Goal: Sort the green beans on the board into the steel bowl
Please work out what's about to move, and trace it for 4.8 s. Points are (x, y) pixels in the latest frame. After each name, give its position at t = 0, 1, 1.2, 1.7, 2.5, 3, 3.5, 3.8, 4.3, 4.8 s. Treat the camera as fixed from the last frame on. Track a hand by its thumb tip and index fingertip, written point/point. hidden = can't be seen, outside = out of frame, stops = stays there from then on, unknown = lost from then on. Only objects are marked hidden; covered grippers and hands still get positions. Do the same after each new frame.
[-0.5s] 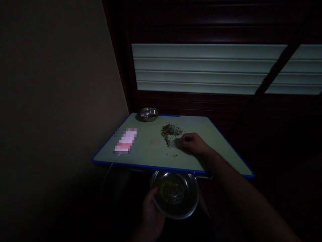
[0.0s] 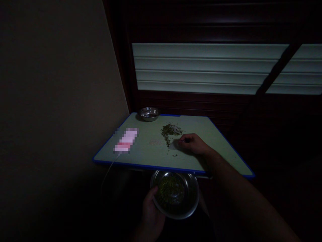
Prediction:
right hand: (178, 144)/(180, 145) (174, 147)/(179, 148) (174, 147)/(179, 148) (180, 143)/(184, 145) (178, 143)/(181, 144) (178, 143)/(180, 145) (175, 144)/(177, 145) (173, 145)/(173, 145) (174, 144)/(173, 145) (177, 145)/(177, 146)

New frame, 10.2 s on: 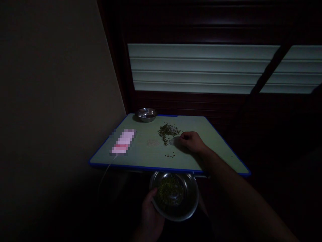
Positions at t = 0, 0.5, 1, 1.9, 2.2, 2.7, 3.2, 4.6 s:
small clear plastic scraper: (174, 141) (172, 142) (169, 142) (171, 143) (170, 143) stops
right hand: (179, 140)/(181, 143) (177, 140)/(178, 143) (175, 141)/(176, 143) (175, 142)/(177, 144) stops

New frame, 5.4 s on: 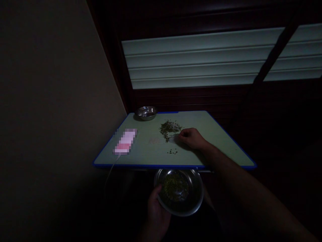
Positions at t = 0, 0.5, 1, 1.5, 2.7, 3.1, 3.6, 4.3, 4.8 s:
right hand: (178, 137)/(181, 141) (174, 140)/(177, 142) (179, 136)/(182, 140) (175, 137)/(175, 139) (175, 138)/(175, 138) (175, 138)/(174, 139) (176, 138)/(175, 139) (175, 139)/(175, 140) (177, 138)/(177, 139)

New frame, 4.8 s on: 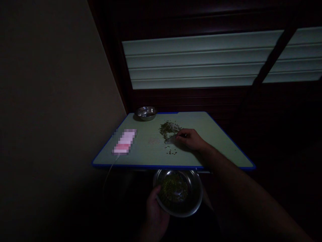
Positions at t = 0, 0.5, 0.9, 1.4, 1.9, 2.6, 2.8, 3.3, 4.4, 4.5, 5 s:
small clear plastic scraper: (170, 141) (171, 142) (170, 142) (167, 144) (169, 150) (168, 154) (167, 158) (167, 160) (168, 141) (167, 141) (171, 139)
small cluster of green beans: (172, 152) (172, 152) (172, 152) (172, 152) (173, 155) (173, 160) (173, 164) hidden hidden hidden hidden
right hand: (176, 138)/(177, 140) (177, 140)/(180, 142) (175, 140)/(178, 142) (172, 142)/(173, 143) (173, 149)/(174, 149) (173, 155)/(174, 153) (173, 159)/(174, 157) (175, 161)/(174, 158) (171, 142)/(175, 142) (170, 142)/(174, 143) (174, 141)/(178, 141)

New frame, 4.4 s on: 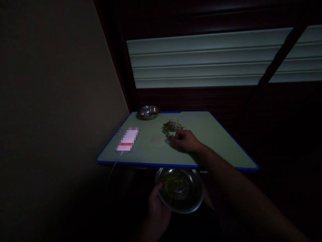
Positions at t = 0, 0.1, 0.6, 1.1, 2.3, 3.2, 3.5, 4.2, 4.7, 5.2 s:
small clear plastic scraper: (170, 140) (169, 140) (173, 138) (165, 139) (181, 135) (178, 135) (173, 136) (169, 137) (172, 139) (175, 138)
right hand: (173, 141)/(177, 141) (172, 141)/(176, 142) (175, 140)/(180, 140) (170, 139)/(171, 139) (187, 135)/(190, 135) (182, 135)/(184, 136) (177, 135)/(176, 135) (174, 137)/(172, 137) (178, 137)/(177, 138) (179, 138)/(180, 140)

